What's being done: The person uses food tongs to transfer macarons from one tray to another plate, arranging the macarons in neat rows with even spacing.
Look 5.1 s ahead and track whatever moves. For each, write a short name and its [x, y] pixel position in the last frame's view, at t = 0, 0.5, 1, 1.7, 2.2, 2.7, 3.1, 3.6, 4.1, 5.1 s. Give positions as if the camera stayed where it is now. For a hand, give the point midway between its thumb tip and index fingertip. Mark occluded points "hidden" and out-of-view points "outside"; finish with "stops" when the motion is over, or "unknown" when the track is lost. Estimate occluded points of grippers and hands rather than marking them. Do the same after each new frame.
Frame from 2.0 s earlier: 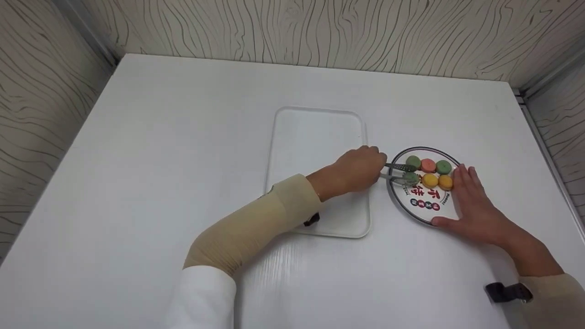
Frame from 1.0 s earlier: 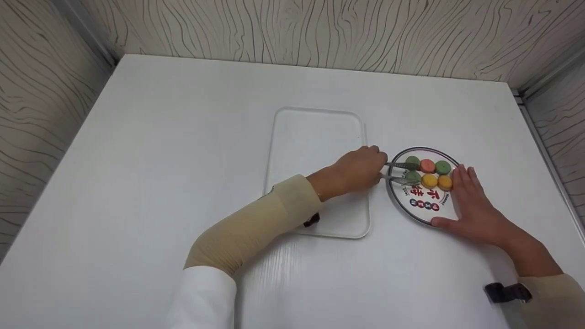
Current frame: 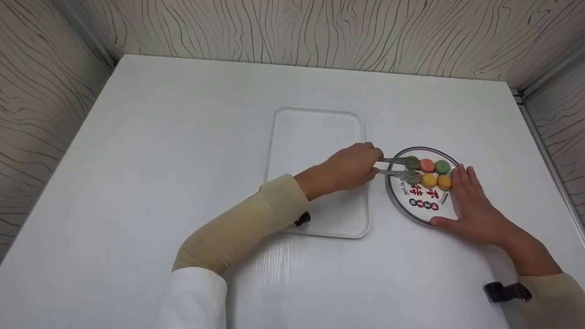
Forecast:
metal food tongs: [384, 165] [371, 163] [355, 160] [330, 159] [319, 160] [310, 162] [308, 164] [308, 164] [310, 166] [301, 165]
left hand: [384, 174] [373, 171] [356, 168] [332, 169] [322, 168] [315, 170] [313, 172] [314, 173] [315, 174] [307, 173]

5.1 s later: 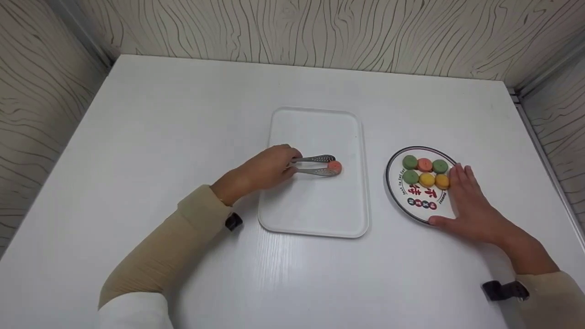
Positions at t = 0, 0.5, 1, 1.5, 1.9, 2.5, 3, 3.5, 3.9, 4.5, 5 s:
metal food tongs: [300, 164] [302, 164] [305, 164] [304, 166] [303, 166] [309, 163] [322, 164] [343, 164] [359, 169] [376, 177] [381, 181]
pink macaron: [335, 167] [336, 167] [339, 168] [340, 170] [340, 168] [346, 166] [360, 167] [379, 170] [394, 176] [410, 186] [413, 190]
left hand: [306, 173] [308, 173] [310, 173] [309, 174] [308, 173] [313, 171] [326, 172] [345, 173] [360, 177] [377, 184] [381, 187]

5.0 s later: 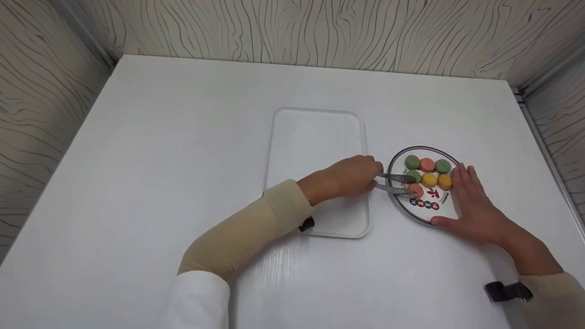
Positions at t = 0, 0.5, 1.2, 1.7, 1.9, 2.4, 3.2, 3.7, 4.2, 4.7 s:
metal food tongs: [383, 181] [385, 181] [385, 181] [385, 180] [382, 178] [373, 172] [358, 163] [343, 153] [320, 142] [302, 134]
left hand: [383, 188] [383, 188] [384, 188] [385, 188] [382, 185] [374, 179] [360, 171] [345, 161] [326, 146] [309, 144]

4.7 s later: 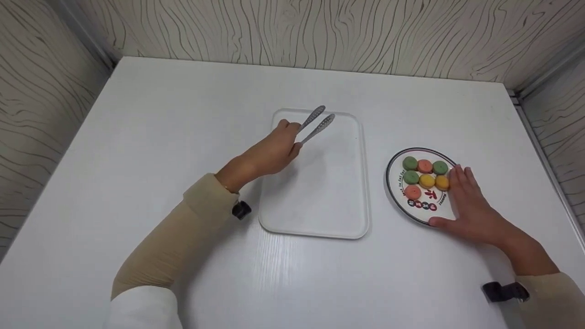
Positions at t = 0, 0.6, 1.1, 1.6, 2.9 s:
metal food tongs: [301, 135] [257, 135] [238, 139] [230, 146] [227, 152]
left hand: [308, 145] [265, 144] [246, 145] [235, 149] [232, 159]

